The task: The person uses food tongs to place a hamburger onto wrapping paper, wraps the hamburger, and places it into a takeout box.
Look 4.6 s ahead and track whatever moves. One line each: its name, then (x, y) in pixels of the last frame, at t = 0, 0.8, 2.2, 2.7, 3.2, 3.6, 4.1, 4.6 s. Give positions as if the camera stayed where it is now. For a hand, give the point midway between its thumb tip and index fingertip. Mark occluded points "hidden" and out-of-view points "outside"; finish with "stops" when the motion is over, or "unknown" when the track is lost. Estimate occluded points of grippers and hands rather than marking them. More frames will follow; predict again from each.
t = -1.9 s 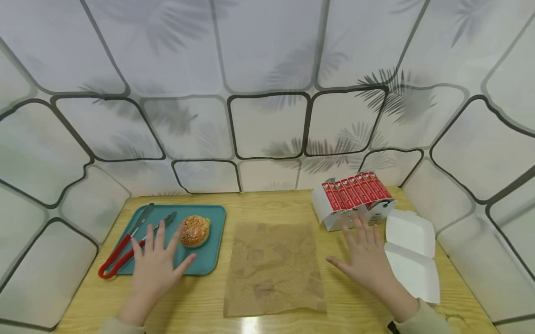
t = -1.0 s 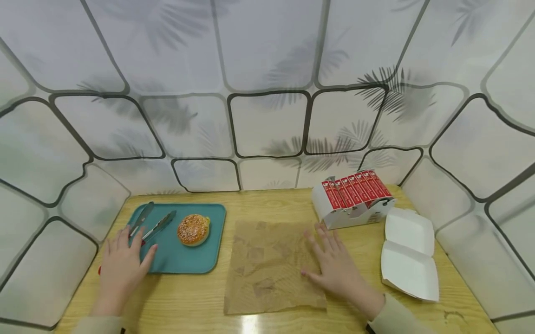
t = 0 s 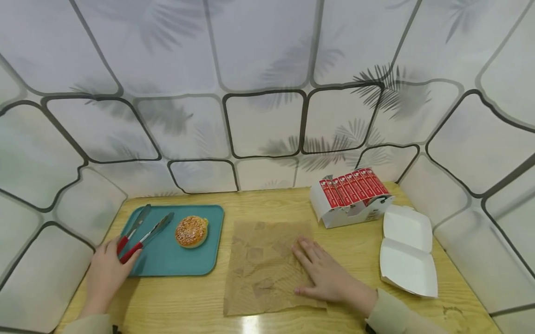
red-handled metal tongs: (135, 240) (134, 240) (131, 238) (133, 241) (142, 248) (155, 253) (161, 257) (162, 257)
left hand: (130, 243) (122, 251) (122, 250) (123, 254) (132, 263) (144, 267) (151, 272) (152, 271)

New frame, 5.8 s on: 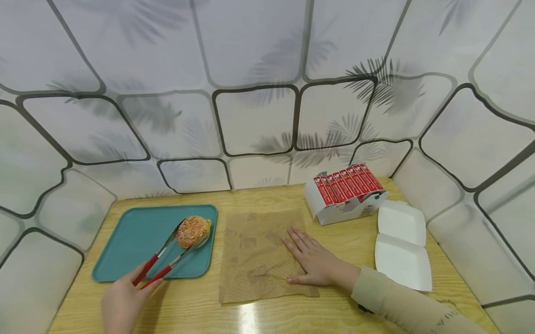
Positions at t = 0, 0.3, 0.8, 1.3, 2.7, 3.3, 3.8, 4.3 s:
red-handled metal tongs: (163, 260) (167, 257) (185, 256) (204, 259) (233, 264) stops
sesame bun hamburger: (193, 232) (198, 229) (216, 230) (236, 234) (267, 245) stops
left hand: (155, 271) (160, 268) (176, 266) (197, 266) (224, 272) stops

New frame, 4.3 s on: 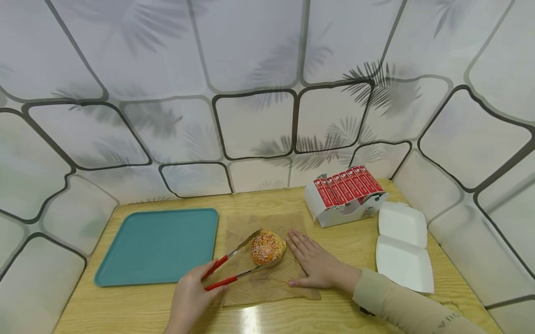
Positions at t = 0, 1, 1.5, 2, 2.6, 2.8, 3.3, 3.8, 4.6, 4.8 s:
red-handled metal tongs: (232, 266) (225, 264) (205, 254) (186, 249) (172, 247) (170, 247) stops
left hand: (222, 274) (215, 271) (196, 262) (178, 258) (163, 256) (161, 256) (160, 258) (160, 258) (159, 255) (156, 252)

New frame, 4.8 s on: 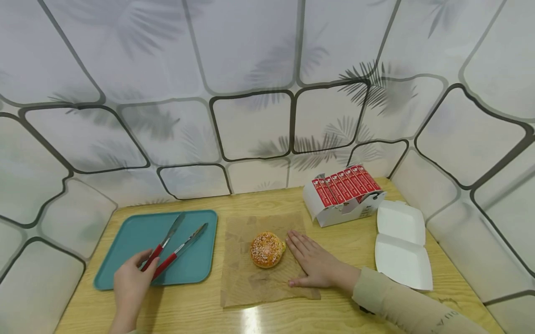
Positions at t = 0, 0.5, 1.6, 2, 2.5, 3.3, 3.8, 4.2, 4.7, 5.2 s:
left hand: (155, 254) (165, 248) (203, 234) (212, 231) (219, 227) (225, 226) (226, 224) (230, 226) (235, 227) (243, 222)

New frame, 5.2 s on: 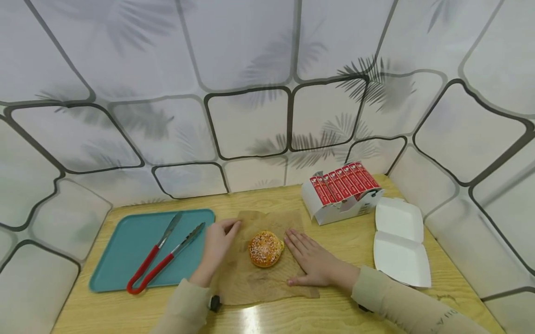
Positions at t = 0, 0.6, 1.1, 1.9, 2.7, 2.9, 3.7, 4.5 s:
left hand: (241, 222) (258, 234) (268, 249) (268, 262) unknown

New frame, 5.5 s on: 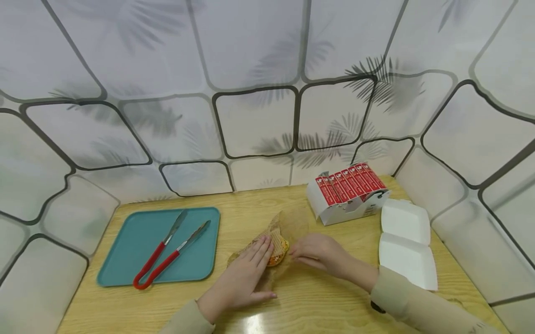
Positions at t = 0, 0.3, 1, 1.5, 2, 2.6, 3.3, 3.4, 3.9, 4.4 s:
left hand: (275, 267) (275, 267) (271, 268) (265, 258) (268, 263) unknown
right hand: (293, 258) (285, 251) (274, 235) (273, 234) (271, 232) (268, 231) (267, 230) (267, 230) (277, 221) (300, 217)

